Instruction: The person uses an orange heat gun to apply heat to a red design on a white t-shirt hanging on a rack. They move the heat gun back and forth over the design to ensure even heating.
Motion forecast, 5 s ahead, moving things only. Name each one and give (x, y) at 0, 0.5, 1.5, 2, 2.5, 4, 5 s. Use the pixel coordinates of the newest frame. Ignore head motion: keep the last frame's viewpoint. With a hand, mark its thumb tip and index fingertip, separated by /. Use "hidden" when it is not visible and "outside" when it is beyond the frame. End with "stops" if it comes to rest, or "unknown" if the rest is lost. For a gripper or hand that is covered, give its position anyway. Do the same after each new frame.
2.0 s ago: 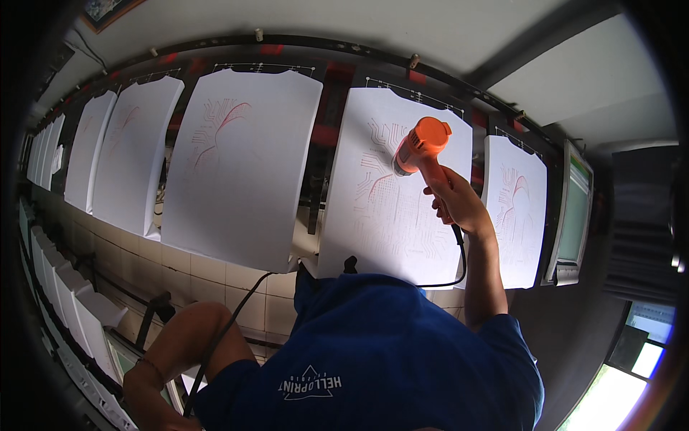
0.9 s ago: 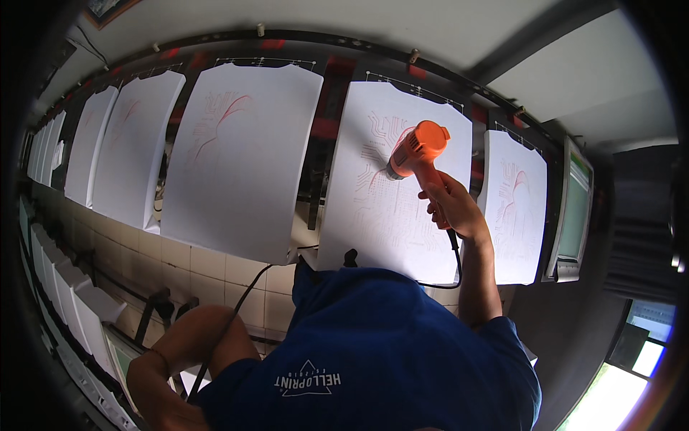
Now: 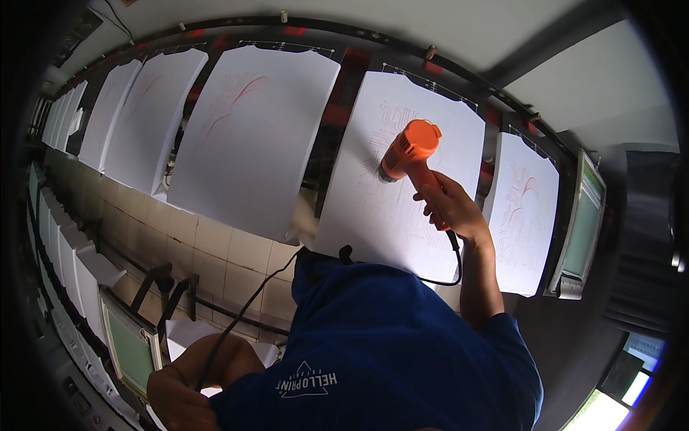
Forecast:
orange heat gun: (412, 152) (383, 163) (409, 200) (491, 218) (580, 200) (566, 175) (557, 181)
black power cord: (239, 317) (261, 349) (285, 337) (351, 313) (459, 314) (312, 289) (311, 285)
left hand: outside outside outside outside (424, 430)/(430, 407) (339, 254)/(333, 246) (344, 241)/(329, 240)
right hand: (425, 187)/(419, 181) (401, 202)/(393, 191) (428, 236)/(417, 226) (499, 252)/(488, 241) (580, 217)/(572, 214) (568, 194)/(560, 193) (565, 200)/(556, 199)

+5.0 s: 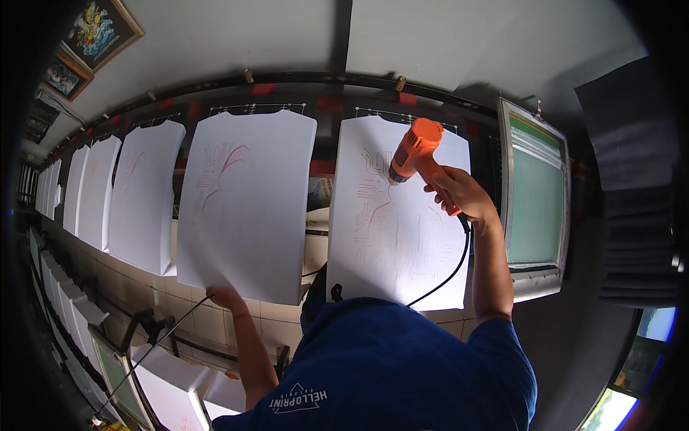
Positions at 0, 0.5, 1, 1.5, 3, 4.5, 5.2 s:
orange heat gun: (417, 150) (419, 129) (408, 151) (402, 133) (385, 145) (401, 170) (391, 186)
left hand: (218, 270)/(209, 270) (221, 267)/(210, 266) (212, 277)/(214, 270) (210, 278)/(211, 267) (207, 282)/(214, 273) (209, 282)/(216, 272) (212, 274)/(212, 268)
right hand: (435, 173)/(429, 175) (428, 153)/(422, 156) (425, 176)/(419, 177) (417, 154)/(411, 159) (405, 171)/(400, 175) (418, 204)/(413, 202) (409, 219)/(402, 215)

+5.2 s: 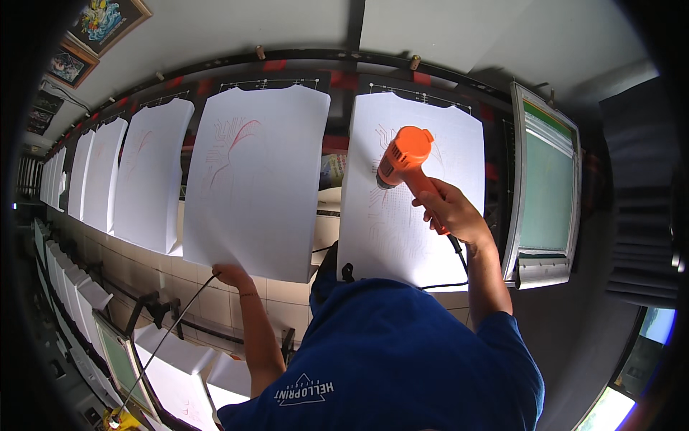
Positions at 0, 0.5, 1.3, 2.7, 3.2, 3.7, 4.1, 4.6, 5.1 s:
orange heat gun: (406, 158) (399, 170) (437, 170) (382, 243) (413, 242) (455, 186) (424, 210) (420, 175) (369, 240)
black power cord: (203, 287) (204, 285) (204, 284) (202, 285) (205, 284) (295, 306) (329, 318) (304, 285) (317, 316)
left hand: (218, 255)/(218, 249) (214, 262)/(223, 252) (214, 256)/(221, 251) (214, 256)/(221, 254) (211, 259)/(219, 249) (329, 283)/(328, 276) (376, 289)/(372, 276) (364, 265)/(362, 253) (360, 299)/(354, 294)
right hand: (424, 192)/(416, 189) (419, 206)/(413, 202) (439, 208)/(433, 208) (400, 281)/(396, 272) (431, 279)/(424, 269) (469, 222)/(455, 216) (453, 236)/(434, 229) (436, 208)/(431, 191) (406, 247)/(391, 234)

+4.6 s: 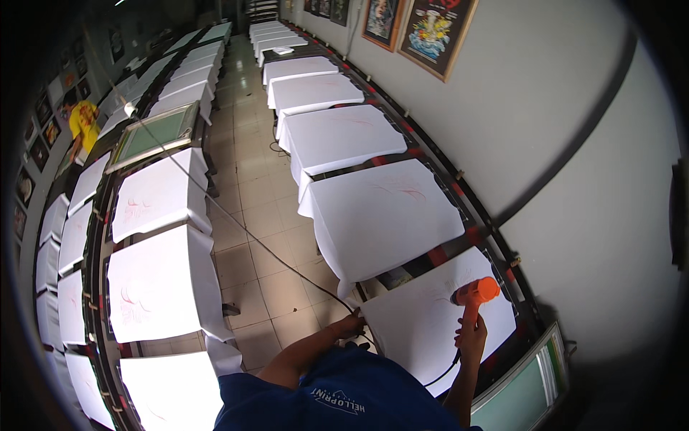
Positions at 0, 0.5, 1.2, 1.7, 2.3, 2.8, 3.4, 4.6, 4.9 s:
orange heat gun: (476, 295) (426, 292) (277, 411) hidden hidden hidden hidden hidden hidden
black power cord: (326, 291) (298, 315) outside hidden hidden hidden hidden hidden hidden
left hand: (370, 327)/(375, 323) (333, 343)/(333, 337) outside unknown
right hand: (467, 317)/(469, 313) (438, 314)/(433, 307) (317, 425)/(308, 420) unknown

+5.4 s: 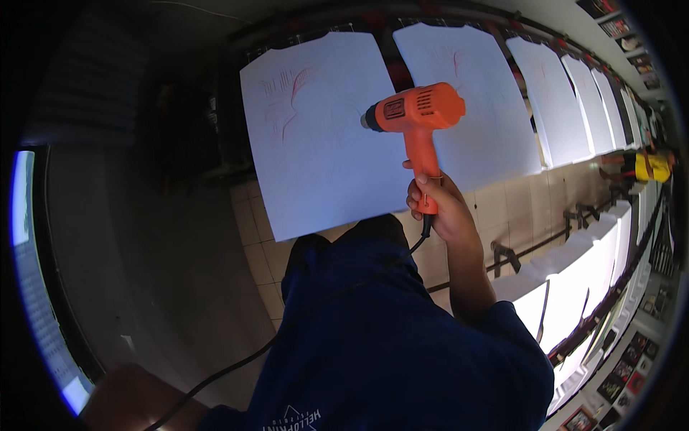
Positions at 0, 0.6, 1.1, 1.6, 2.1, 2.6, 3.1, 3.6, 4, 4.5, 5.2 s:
orange heat gun: (417, 115) (342, 31) (307, 29) (335, 22) (362, 22) (353, 34) (325, 49) (322, 61) (362, 55) (377, 61) (322, 82)
black power cord: (278, 363) (279, 317) (295, 299) (307, 284) (315, 245) (331, 215) (327, 202) (328, 208) (328, 211) (331, 220) (266, 264)
right hand: (421, 175)/(407, 167) (361, 53)/(364, 67) (325, 44)/(330, 58) (345, 43)/(350, 55) (368, 45)/(371, 58) (361, 58)/(365, 71) (345, 73)/(349, 86) (346, 86)/(353, 100) (372, 84)/(376, 97) (386, 93)/(389, 105) (344, 116)/(349, 127)

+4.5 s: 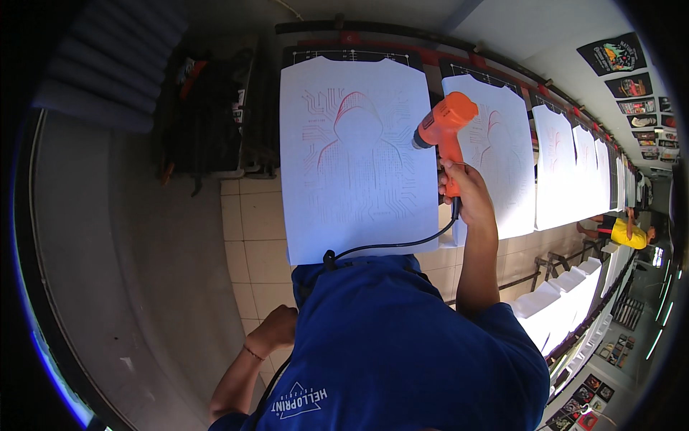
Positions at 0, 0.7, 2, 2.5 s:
orange heat gun: (445, 124) (392, 131) (450, 152) (356, 157)
black power cord: (347, 252) (298, 300) (297, 292) (294, 306)
left hand: (305, 335)/(304, 326) (236, 297)/(251, 268) unknown
right hand: (446, 160)/(441, 168) (407, 175)/(404, 182) (454, 190)/(444, 191) (380, 205)/(376, 209)

